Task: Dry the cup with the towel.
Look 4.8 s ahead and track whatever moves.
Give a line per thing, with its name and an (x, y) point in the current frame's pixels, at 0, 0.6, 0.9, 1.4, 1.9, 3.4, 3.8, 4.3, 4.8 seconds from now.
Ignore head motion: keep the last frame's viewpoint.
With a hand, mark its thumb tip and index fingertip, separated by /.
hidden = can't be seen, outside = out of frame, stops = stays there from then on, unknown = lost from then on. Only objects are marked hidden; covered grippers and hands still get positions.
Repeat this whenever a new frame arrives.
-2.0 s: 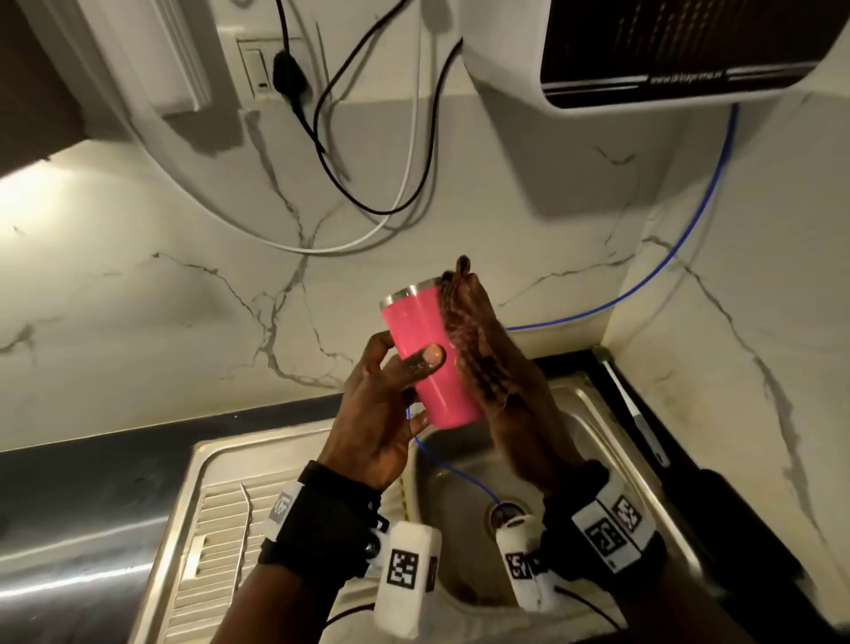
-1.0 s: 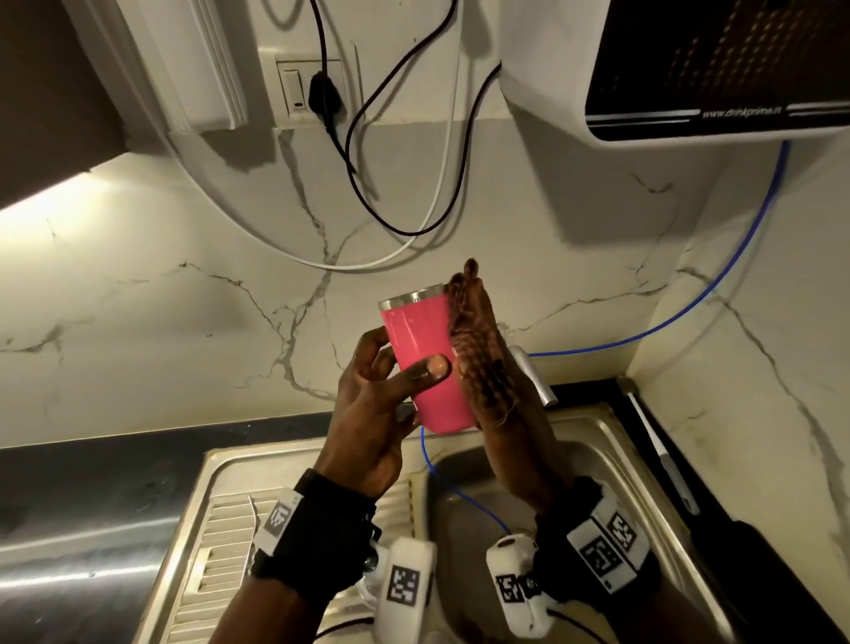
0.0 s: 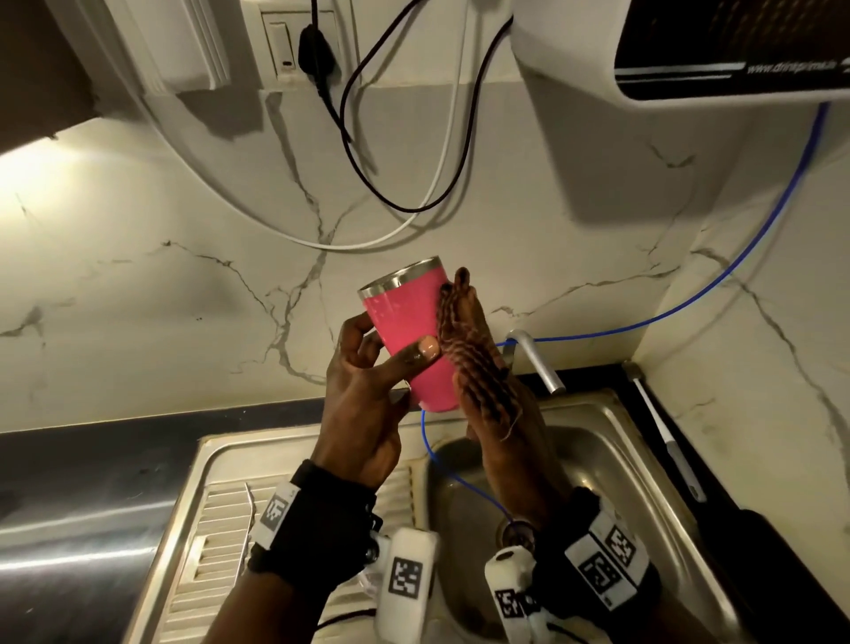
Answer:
pink steel tumbler: (416, 335) (423, 363) (445, 406) (450, 397) (446, 403) (435, 407) (430, 378) (433, 384) (438, 392)
red checkered towel: (474, 356) (503, 428) (499, 386) (518, 386) (506, 372) (483, 417) (497, 425) (495, 423) (506, 426)
left hand: (430, 351)/(405, 317) (428, 377)/(410, 349) (459, 418)/(435, 373) (467, 420)/(432, 375) (465, 430)/(428, 377) (464, 431)/(421, 378) (455, 409)/(409, 354) (462, 413)/(415, 360) (463, 424)/(413, 366)
right hand: (460, 384)/(450, 373) (481, 447)/(462, 439) (485, 404)/(480, 375) (492, 413)/(495, 398) (491, 395)/(477, 378) (489, 458)/(468, 436) (479, 455)/(457, 445) (477, 442)/(462, 411) (496, 418)/(473, 409)

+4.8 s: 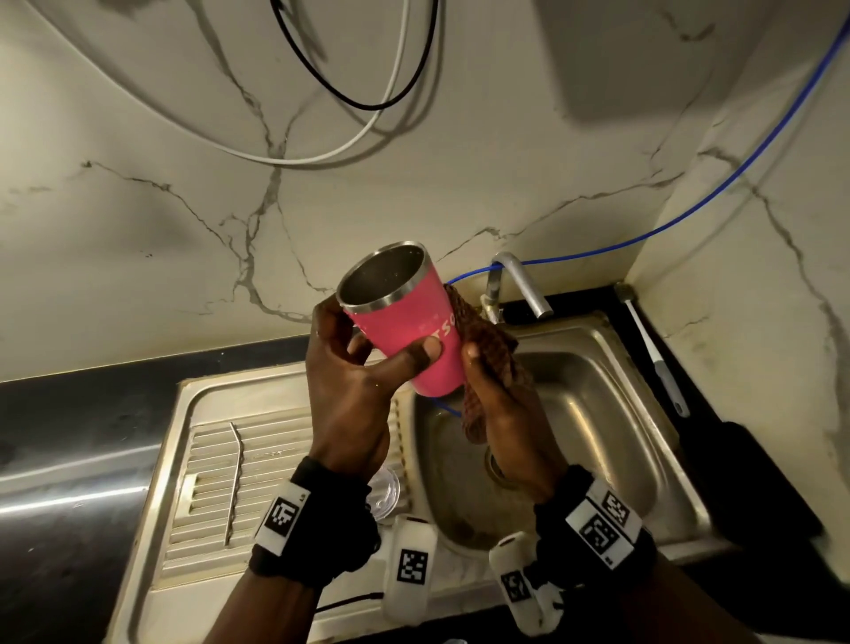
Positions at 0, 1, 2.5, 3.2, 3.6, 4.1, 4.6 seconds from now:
pink steel tumbler: (405, 319) (404, 333) (436, 353) (422, 350) (436, 357) (448, 367) (443, 349)
red checkered towel: (481, 352) (498, 372) (498, 411) (491, 360) (493, 318) (498, 313) (507, 395)
left hand: (433, 352)/(378, 292) (422, 350)/(380, 302) (444, 374)/(400, 301) (454, 366)/(397, 313) (473, 398)/(414, 317) (480, 400)/(430, 320) (467, 378)/(416, 304)
right hand: (470, 344)/(445, 336) (505, 356)/(493, 330) (514, 362)/(468, 350) (481, 375)/(465, 345) (470, 333)/(451, 307) (490, 327)/(473, 301) (509, 349)/(477, 336)

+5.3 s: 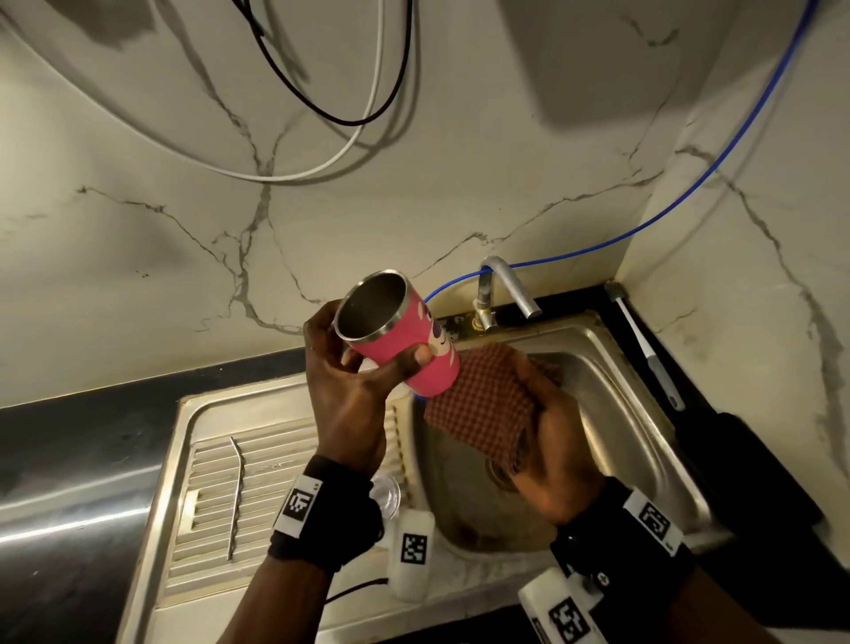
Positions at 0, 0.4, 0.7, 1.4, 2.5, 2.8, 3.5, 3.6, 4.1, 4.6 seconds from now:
pink steel tumbler: (398, 333) (428, 347) (436, 331) (422, 344) (429, 347) (420, 341) (418, 358) (424, 365) (436, 359) (419, 343)
red checkered towel: (482, 402) (479, 422) (487, 407) (469, 364) (502, 383) (479, 414) (483, 371) (479, 361) (505, 389) (470, 425)
left hand: (427, 357)/(360, 307) (441, 372)/(391, 308) (435, 353)/(395, 313) (449, 361)/(403, 317) (444, 373)/(394, 308) (426, 369)/(377, 310) (427, 364)/(364, 312) (441, 377)/(379, 316) (448, 379)/(383, 302) (438, 369)/(375, 307)
right hand: (518, 362)/(476, 356) (494, 368)/(457, 358) (500, 371)/(478, 357) (448, 386)/(467, 312) (493, 341)/(464, 327) (495, 351)/(449, 351) (463, 381)/(454, 339) (456, 381)/(456, 331) (489, 341)/(458, 330) (505, 373)/(463, 375)

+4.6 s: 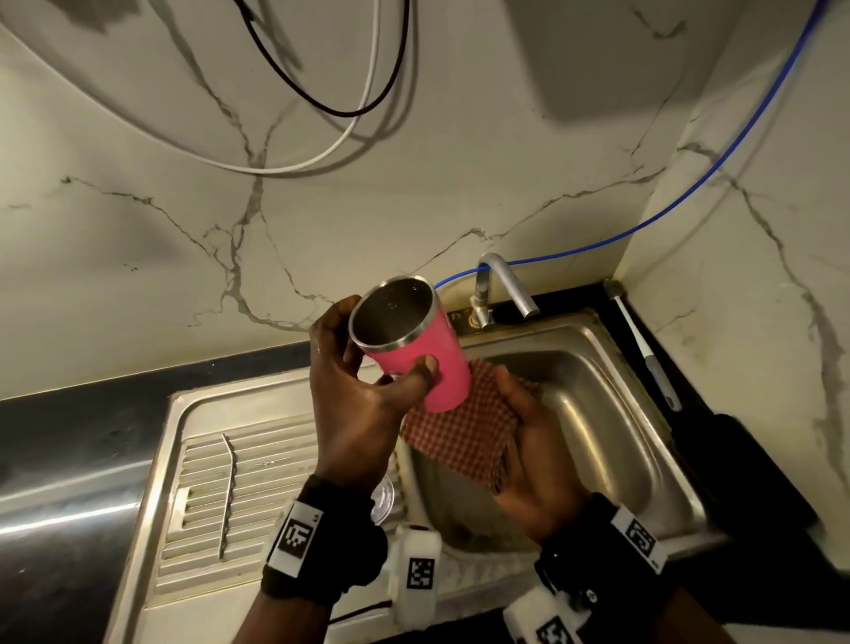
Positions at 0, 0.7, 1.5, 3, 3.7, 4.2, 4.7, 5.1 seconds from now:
pink steel tumbler: (413, 344) (388, 378) (376, 465) (405, 469) (424, 497) (426, 486) (420, 482) (415, 483)
red checkered towel: (465, 428) (503, 432) (404, 489) (445, 482) (470, 542) (495, 482) (490, 501) (485, 475)
left hand: (433, 371)/(369, 306) (411, 409)/(351, 340) (419, 483)/(378, 432) (433, 499)/(427, 440) (453, 544)/(451, 452) (330, 420)/(363, 440) (315, 401)/(370, 439) (313, 405)/(369, 433)
right hand: (502, 374)/(459, 375) (530, 398)/(504, 390) (422, 521)/(400, 462) (440, 499)/(425, 492) (458, 532)/(442, 535) (484, 550)/(447, 517) (459, 516)/(437, 494) (468, 545)/(432, 518)

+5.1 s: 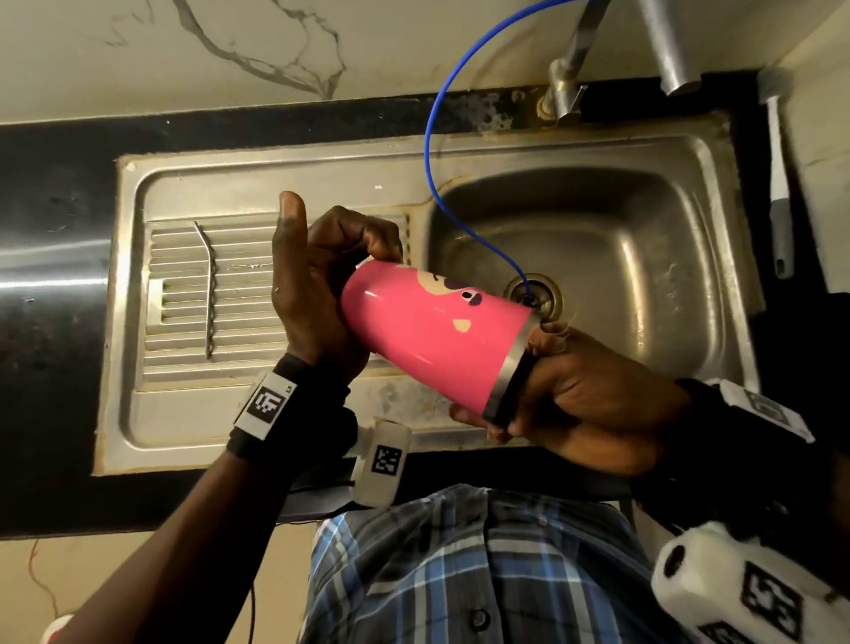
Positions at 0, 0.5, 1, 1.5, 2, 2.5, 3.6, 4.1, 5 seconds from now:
pink steel tumbler: (442, 336) (441, 326) (455, 318) (453, 319) (444, 322) (485, 321) (489, 300) (476, 286) (517, 273)
red checkered towel: (545, 341) (503, 394) (565, 306) (554, 317) (506, 403) (557, 303) (590, 252) (570, 255) (589, 247)
left hand: (293, 198)/(382, 256) (319, 182)/(379, 255) (298, 181)/(379, 227) (314, 190)/(388, 249) (332, 190)/(400, 255) (474, 378)/(498, 295) (506, 355)/(482, 243) (502, 334)/(465, 217) (521, 329)/(496, 199)
right hand: (502, 419)/(460, 383) (469, 379)/(451, 386) (537, 391)/(469, 321) (489, 370)/(461, 345) (489, 394)/(461, 376) (509, 346)/(467, 308) (578, 272)/(582, 323) (545, 299)/(531, 274) (559, 202)/(502, 213)

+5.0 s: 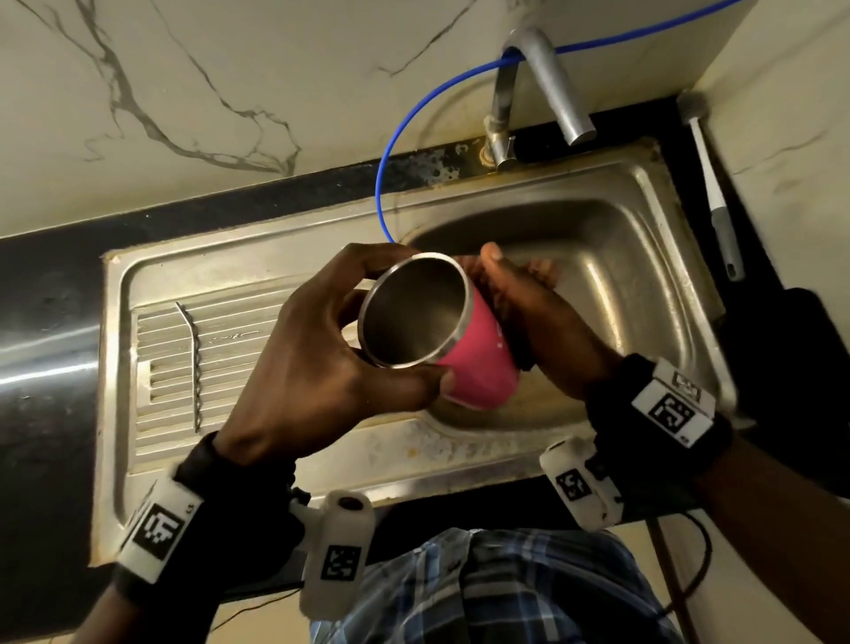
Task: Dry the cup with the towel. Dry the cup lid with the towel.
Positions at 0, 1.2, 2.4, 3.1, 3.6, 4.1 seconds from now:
pink steel tumbler: (438, 329) (295, 281) (304, 298) stops
red checkered towel: (513, 292) (461, 332) (499, 348) (530, 321) (519, 319) (462, 344)
clear plastic cup lid: (337, 389) (337, 389) (337, 389) (421, 353) (436, 347) (387, 294)
left hand: (447, 381)/(413, 265) (324, 307)/(266, 238) (385, 398)/(334, 336) (402, 277)/(461, 313) (411, 248)/(474, 292) (375, 189)/(433, 269)
right hand: (479, 255)/(429, 272) (487, 301)/(451, 292) (501, 352)/(498, 319) (521, 346)/(543, 301) (456, 335)/(495, 267) (452, 359)/(445, 307)

